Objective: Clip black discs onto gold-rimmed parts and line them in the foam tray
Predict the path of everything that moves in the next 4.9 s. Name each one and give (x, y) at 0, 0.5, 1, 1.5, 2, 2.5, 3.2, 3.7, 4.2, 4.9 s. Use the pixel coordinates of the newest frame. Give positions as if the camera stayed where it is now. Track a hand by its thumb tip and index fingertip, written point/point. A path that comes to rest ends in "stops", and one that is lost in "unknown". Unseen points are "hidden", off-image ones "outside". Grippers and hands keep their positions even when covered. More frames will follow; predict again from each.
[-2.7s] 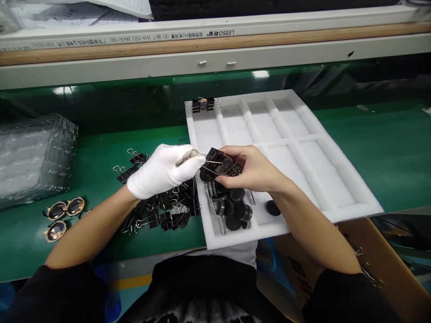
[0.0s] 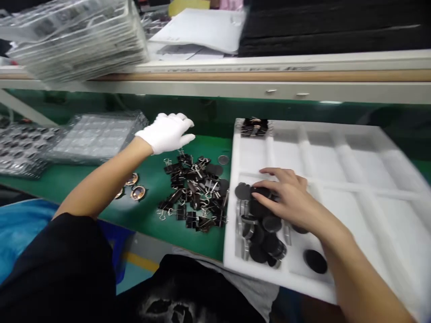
gold-rimmed watch case: hidden (139, 193) (185, 171) (245, 174) (247, 172) (260, 173) (255, 182) (253, 182) (268, 168) (279, 162)
black disc: hidden hidden hidden (258, 178) (250, 175) (261, 176) (257, 184) (254, 185) (269, 170) (280, 164)
black binder clip: hidden hidden hidden hidden hidden hidden hidden (240, 177) (256, 157) (249, 160)
left hand: (192, 136)/(190, 126) (139, 205)/(144, 188) (193, 183)/(189, 166) (247, 179)/(236, 166) (247, 178)/(253, 164) (212, 186)/(208, 173) (217, 180)/(219, 185) (247, 162)/(246, 153) (249, 156)/(237, 169) (236, 168)/(214, 171)
right hand: (254, 193)/(253, 191) (247, 198)/(246, 188) (251, 187)/(248, 182) (261, 175)/(261, 169) (252, 175)/(250, 169) (260, 175)/(266, 171) (257, 181)/(258, 176) (254, 186)/(257, 178) (266, 170)/(269, 166) (278, 163)/(282, 162)

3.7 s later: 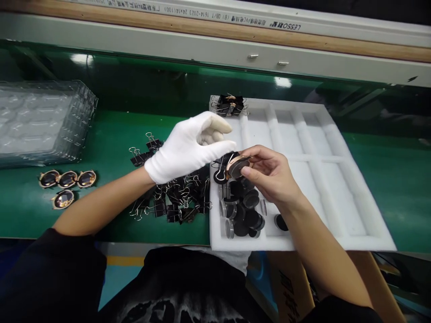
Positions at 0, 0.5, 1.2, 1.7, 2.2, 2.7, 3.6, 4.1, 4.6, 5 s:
gold-rimmed watch case: (237, 166) (251, 148) (261, 141) (256, 147) (269, 139) (262, 152) (252, 169) (250, 174) (251, 172) (259, 164)
black disc: (238, 169) (252, 151) (262, 143) (257, 149) (270, 142) (263, 154) (253, 172) (251, 177) (250, 174) (258, 168)
black binder clip: (224, 161) (238, 137) (233, 142) (240, 152) (254, 147) (261, 167) hidden hidden hidden (272, 170)
black binder clip: hidden hidden hidden hidden hidden (210, 161) (232, 157) (233, 165) (239, 170) (244, 163)
left hand: (231, 144)/(228, 134) (232, 137)/(218, 153) (219, 152)/(194, 158) (230, 160)/(202, 167) (224, 155)/(197, 161) (213, 149)/(192, 158) (219, 154)/(197, 159) (226, 157)/(198, 166) (233, 165)/(201, 174) (234, 160)/(216, 168)
right hand: (239, 170)/(240, 161) (251, 151)/(251, 147) (261, 143)/(263, 141) (254, 149)/(255, 144) (273, 137)/(267, 136) (259, 145)/(248, 149) (248, 173)/(238, 170) (246, 178)/(237, 175) (242, 180)/(238, 174) (246, 172)/(245, 164)

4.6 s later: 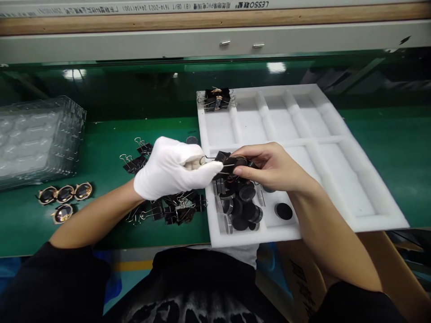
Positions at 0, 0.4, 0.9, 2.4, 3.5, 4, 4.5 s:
gold-rimmed watch case: (237, 165) (243, 156) (233, 149) (242, 136) (218, 106) (217, 112) (217, 112)
black disc: (237, 167) (244, 160) (234, 149) (244, 136) (218, 107) (218, 111) hidden
black binder clip: hidden (258, 160) (248, 146) (253, 135) (227, 106) (225, 111) (225, 111)
black binder clip: (224, 164) (229, 157) (218, 148) (232, 136) (210, 106) (209, 113) (209, 113)
left hand: (218, 161)/(186, 173) (218, 155)/(203, 166) (216, 139)/(212, 153) (230, 131)/(223, 132) (212, 106)/(209, 102) (198, 106)/(194, 97) (74, 204)/(65, 184)
right hand: (229, 175)/(225, 169) (233, 165)/(231, 157) (236, 166)/(245, 106) (280, 111)/(250, 128) (230, 157)/(230, 145) (238, 159)/(238, 157) (222, 175)/(223, 168)

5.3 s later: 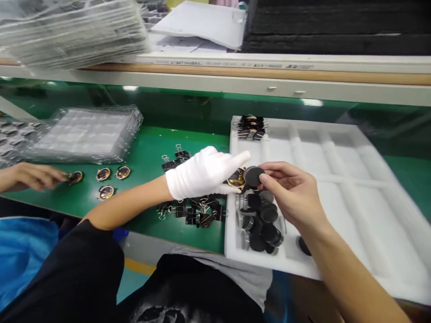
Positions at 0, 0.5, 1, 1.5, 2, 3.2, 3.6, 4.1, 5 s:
gold-rimmed watch case: (236, 178) (249, 174) (262, 170) (250, 184) (256, 183) (289, 155) (270, 163) (247, 183) (257, 181)
black disc: (254, 176) (248, 183) (263, 172) (251, 186) (257, 185) (289, 157) (270, 165) (248, 185) (257, 183)
black binder clip: hidden hidden hidden (248, 170) (245, 175) (274, 162) (268, 178) (269, 180) (271, 183)
black binder clip: hidden hidden hidden hidden hidden hidden hidden (251, 166) (246, 174)
left hand: (240, 188)/(246, 156) (250, 186)/(255, 161) (212, 188)/(201, 181) (249, 177)/(227, 176) (244, 175)/(220, 173) (233, 158)/(225, 160) (224, 162)/(216, 162) (244, 173)/(229, 163) (238, 171)/(212, 172)
right hand: (258, 174)/(259, 168) (249, 181)/(248, 168) (262, 168)/(263, 170) (249, 187)/(251, 179) (255, 184)/(256, 178) (286, 154)/(278, 156) (268, 159)/(265, 162) (244, 185)/(244, 178) (249, 188)/(249, 179)

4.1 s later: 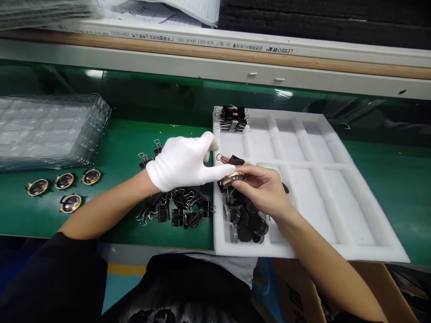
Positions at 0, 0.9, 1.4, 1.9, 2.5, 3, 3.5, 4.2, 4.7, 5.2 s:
gold-rimmed watch case: (233, 179) (242, 176) (245, 170) (239, 139) (234, 132) stops
black disc: (234, 181) (242, 177) (244, 174) (238, 141) (236, 132) hidden hidden hidden hidden hidden
black binder clip: (253, 173) (255, 177) (259, 173) (248, 140) (242, 133) stops
black binder clip: (236, 161) (231, 170) (231, 170) (231, 138) (226, 132) stops
gold-rimmed watch case: hidden hidden hidden hidden hidden (59, 184) (103, 180) (129, 150) (238, 168) (251, 159)
black disc: hidden hidden hidden hidden hidden hidden (238, 173) (244, 163) (238, 166) (251, 161)
left hand: (229, 168)/(213, 158) (224, 167)/(196, 171) (231, 160)/(223, 173) (237, 137)/(230, 134) (227, 130)/(220, 118) (72, 171)/(73, 175) (116, 188)/(104, 172) (137, 159)/(130, 126) (240, 172)/(257, 138) (186, 129)/(182, 129)
right hand: (230, 182)/(229, 174) (235, 183)/(235, 174) (241, 174)/(237, 160) (259, 159)/(275, 127) (247, 168)/(241, 163) (234, 176)/(235, 177) (242, 173)/(240, 168) (244, 168)/(248, 157) (252, 178)/(240, 174) (252, 157)/(247, 157)

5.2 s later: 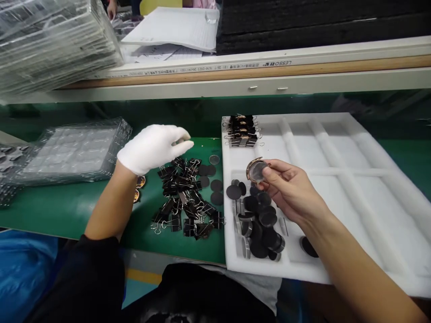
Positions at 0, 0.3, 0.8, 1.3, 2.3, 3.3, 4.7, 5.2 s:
gold-rimmed watch case: (257, 170) (251, 173) (236, 194) (237, 199) (262, 163) (251, 167) (235, 189) (248, 182)
black disc: (258, 171) (252, 175) (237, 197) (238, 202) (262, 165) (253, 168) (236, 190) (249, 184)
black binder clip: hidden hidden (234, 175) (236, 181) (247, 166) (252, 178) hidden (262, 186)
left hand: (193, 143)/(190, 142) (198, 167)/(194, 167) (232, 168)/(225, 172) (231, 187)/(206, 183) (240, 173)/(221, 182) (199, 157)/(193, 158) (230, 180)/(204, 178) (224, 174)/(198, 178)
right hand: (258, 167)/(254, 166) (251, 169)/(249, 168) (238, 194)/(236, 191) (236, 199)/(235, 195) (262, 159)/(259, 159) (254, 162)/(251, 163) (237, 186)/(230, 180) (241, 187)/(239, 174)

